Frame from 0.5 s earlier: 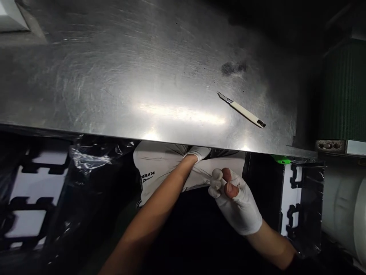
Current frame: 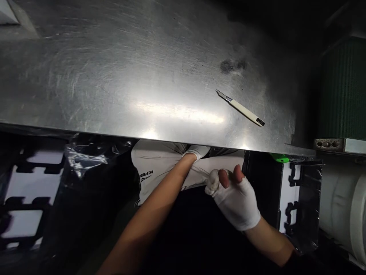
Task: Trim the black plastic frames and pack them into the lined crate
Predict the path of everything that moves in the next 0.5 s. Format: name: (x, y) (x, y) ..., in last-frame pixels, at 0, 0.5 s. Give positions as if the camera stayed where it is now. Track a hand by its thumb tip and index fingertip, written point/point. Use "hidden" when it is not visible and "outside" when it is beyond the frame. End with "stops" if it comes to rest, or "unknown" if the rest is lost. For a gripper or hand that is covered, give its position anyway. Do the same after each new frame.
right hand: (234, 169)/(225, 188) (220, 175)/(216, 182)

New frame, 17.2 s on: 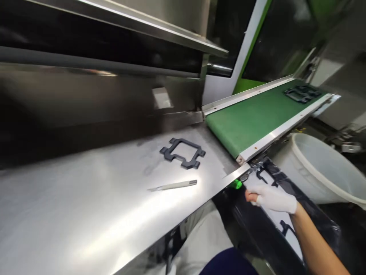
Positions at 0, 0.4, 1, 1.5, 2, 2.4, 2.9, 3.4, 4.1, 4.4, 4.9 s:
cream-handled utility knife: (174, 186) (178, 188) outside outside outside (195, 253) outside outside outside outside outside
black plastic frame: hidden outside (182, 272) (181, 269) (174, 274) outside outside outside outside outside outside
right hand: (254, 197)/(251, 202) (175, 193)/(176, 191) outside outside outside (185, 265)/(179, 260) outside outside outside outside outside

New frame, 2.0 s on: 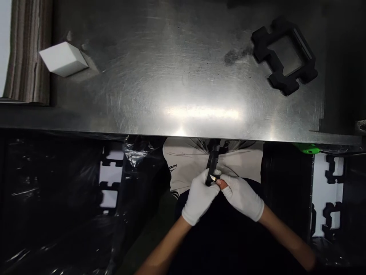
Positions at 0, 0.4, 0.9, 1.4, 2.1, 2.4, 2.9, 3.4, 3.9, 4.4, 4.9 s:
cream-handled utility knife: (218, 180) (229, 162) (211, 177) (220, 191) (218, 188) (218, 189) (218, 189) (218, 189) (218, 189) (221, 184) (214, 180)
black plastic frame: (213, 161) (211, 171) (181, 169) (195, 175) (196, 176) (196, 175) stops
left hand: (219, 184)/(221, 175) (208, 182)/(215, 174) (186, 168)/(196, 165) (211, 187)/(204, 187) (213, 187)/(203, 191) (211, 186)/(204, 188) (213, 186)/(204, 190) (212, 185)/(203, 191) (212, 186)/(203, 192) (215, 186)/(204, 188) (211, 191)/(208, 189)
right hand: (218, 180)/(219, 190) (224, 164)/(221, 157) (193, 182)/(201, 175) (216, 192)/(222, 198) (216, 191)/(223, 194) (216, 191)/(224, 197) (217, 190)/(224, 196) (217, 190)/(223, 196) (217, 190)/(223, 197) (216, 187)/(226, 195) (208, 179)/(211, 179)

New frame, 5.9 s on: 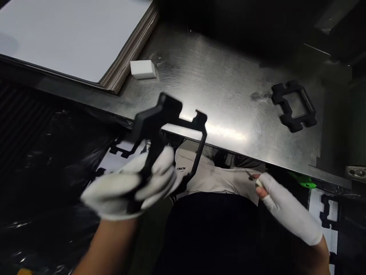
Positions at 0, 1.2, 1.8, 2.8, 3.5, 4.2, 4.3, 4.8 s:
cream-handled utility knife: (257, 181) (238, 130) (251, 135) (251, 135) (251, 135) (251, 135) (251, 135) hidden
black plastic frame: hidden (239, 109) (225, 122) (208, 139) (86, 168) (125, 155) (140, 140) (208, 111)
right hand: (254, 184)/(257, 192) (245, 131)/(240, 132) (238, 119)/(234, 108) (244, 127)/(223, 139) (200, 142)/(203, 145) (143, 168)/(158, 152) (126, 160)/(150, 141) (221, 96)/(229, 99)

